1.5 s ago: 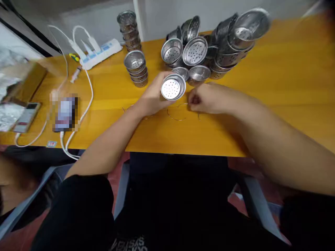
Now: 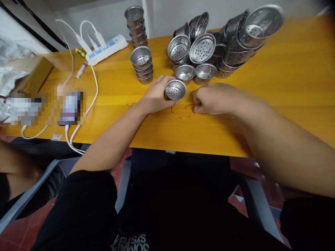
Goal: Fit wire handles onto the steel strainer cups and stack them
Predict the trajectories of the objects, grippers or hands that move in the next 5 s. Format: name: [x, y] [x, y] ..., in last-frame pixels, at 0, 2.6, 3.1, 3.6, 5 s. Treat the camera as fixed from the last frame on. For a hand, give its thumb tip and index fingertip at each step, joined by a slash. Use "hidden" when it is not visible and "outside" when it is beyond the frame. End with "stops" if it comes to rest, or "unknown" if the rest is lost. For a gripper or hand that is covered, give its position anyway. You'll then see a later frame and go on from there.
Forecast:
perforated steel strainer cup: [175, 90] [174, 94] [174, 94] [173, 94] [172, 74]
thin curved wire handle: [190, 106] hidden hidden hidden [200, 65]

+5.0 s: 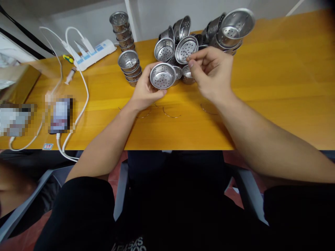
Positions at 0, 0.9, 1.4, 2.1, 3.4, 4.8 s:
perforated steel strainer cup: [162, 76] [166, 82] [167, 82] [169, 84] [166, 84] [167, 76]
thin curved wire handle: [185, 67] [178, 75] [178, 76] [178, 78] [172, 85] [171, 75]
left hand: [167, 90]/[162, 64] [173, 95]/[168, 71] [172, 96]/[168, 73] [177, 96]/[171, 73] [177, 96]/[170, 75] [170, 87]/[162, 67]
right hand: [189, 63]/[185, 62] [169, 77]/[174, 76] [168, 78]/[175, 78] [168, 79]/[173, 78] [168, 95]/[177, 87] [170, 89]/[171, 77]

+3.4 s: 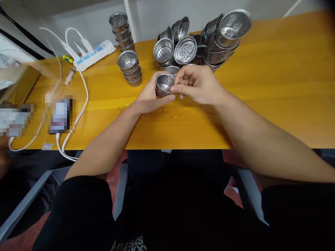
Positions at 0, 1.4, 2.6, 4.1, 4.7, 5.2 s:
perforated steel strainer cup: [165, 84] [166, 76] [150, 73] stops
perforated steel strainer cup: [128, 61] [128, 61] [120, 58] [161, 78] stops
thin curved wire handle: [171, 85] [170, 76] hidden hidden hidden hidden
thin curved wire handle: [207, 112] [207, 112] [207, 112] [209, 111] [203, 108] [197, 106]
left hand: [176, 96]/[169, 76] [169, 87]/[161, 67] [147, 68]/[136, 67] [174, 90]/[162, 66] stops
right hand: [167, 94]/[175, 87] [169, 89]/[170, 77] [168, 86]/[166, 82] [186, 108]/[190, 104] unknown

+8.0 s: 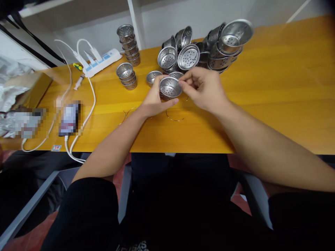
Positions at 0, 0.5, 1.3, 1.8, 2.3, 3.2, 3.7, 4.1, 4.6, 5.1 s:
thin curved wire handle: [183, 86] [182, 85] [179, 85] [176, 90] [175, 88] [174, 89] [177, 95] [177, 95] [177, 97] hidden
left hand: [179, 97]/[170, 75] [180, 103]/[173, 79] [182, 101]/[176, 79] [179, 99]/[176, 78] [177, 102]/[176, 80] [177, 99]/[175, 78] [174, 102]/[172, 74] [177, 102]/[173, 74] [175, 103]/[173, 76] [173, 96]/[166, 70]
right hand: [171, 83]/[173, 82] [173, 82]/[174, 81] [172, 79]/[172, 85] [170, 86]/[175, 90] [173, 92]/[182, 88] [170, 94]/[181, 88] [174, 105]/[179, 94] [174, 102]/[180, 94] [174, 103]/[178, 95] [176, 92]/[175, 86]

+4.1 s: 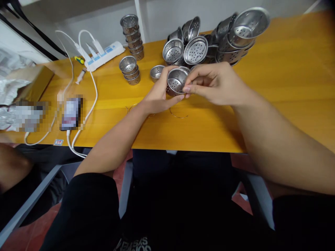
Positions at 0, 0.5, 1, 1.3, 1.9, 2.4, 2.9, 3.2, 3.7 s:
perforated steel strainer cup: [177, 82] [177, 83] [172, 79] [174, 80] [162, 70] [155, 63] [157, 65] [158, 66] [158, 70]
left hand: [181, 99]/[178, 69] [179, 99]/[178, 70] [177, 92]/[171, 65] [177, 95]/[173, 66] unknown
right hand: [179, 97]/[185, 89] [180, 99]/[183, 91] [181, 87]/[180, 81] [177, 94]/[174, 87] [183, 75]/[181, 63] [181, 76]/[177, 71] [178, 82]/[175, 77] [179, 83]/[175, 78] [178, 83]/[172, 82]

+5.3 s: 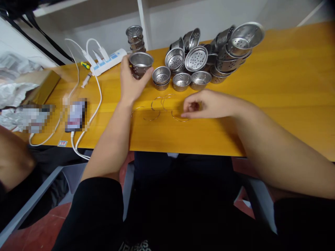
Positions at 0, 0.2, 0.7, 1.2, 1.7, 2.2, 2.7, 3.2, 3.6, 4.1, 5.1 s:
perforated steel strainer cup: hidden [160, 84] [168, 89] [175, 93] [172, 87] [174, 89] [171, 84] [171, 84] [175, 83] [173, 82] [178, 87]
thin curved wire handle: [180, 120] [177, 118] [176, 108] [179, 110] [186, 117] [193, 122] stops
thin curved wire handle: [163, 102] [163, 102] [168, 106] [172, 111] [177, 111] [184, 115] stops
thin curved wire handle: hidden hidden hidden hidden hidden hidden [185, 107] [185, 101] [186, 96] [191, 83] [187, 83]
right hand: [179, 118]/[187, 115] [178, 124]/[183, 122] [179, 110]/[177, 104] [181, 106]/[180, 107] [191, 110]/[190, 111] [192, 116]/[195, 116] [191, 112]/[195, 110] [185, 103]/[186, 101] [187, 102]/[186, 98] [182, 83]/[189, 83] [177, 82]/[181, 83]

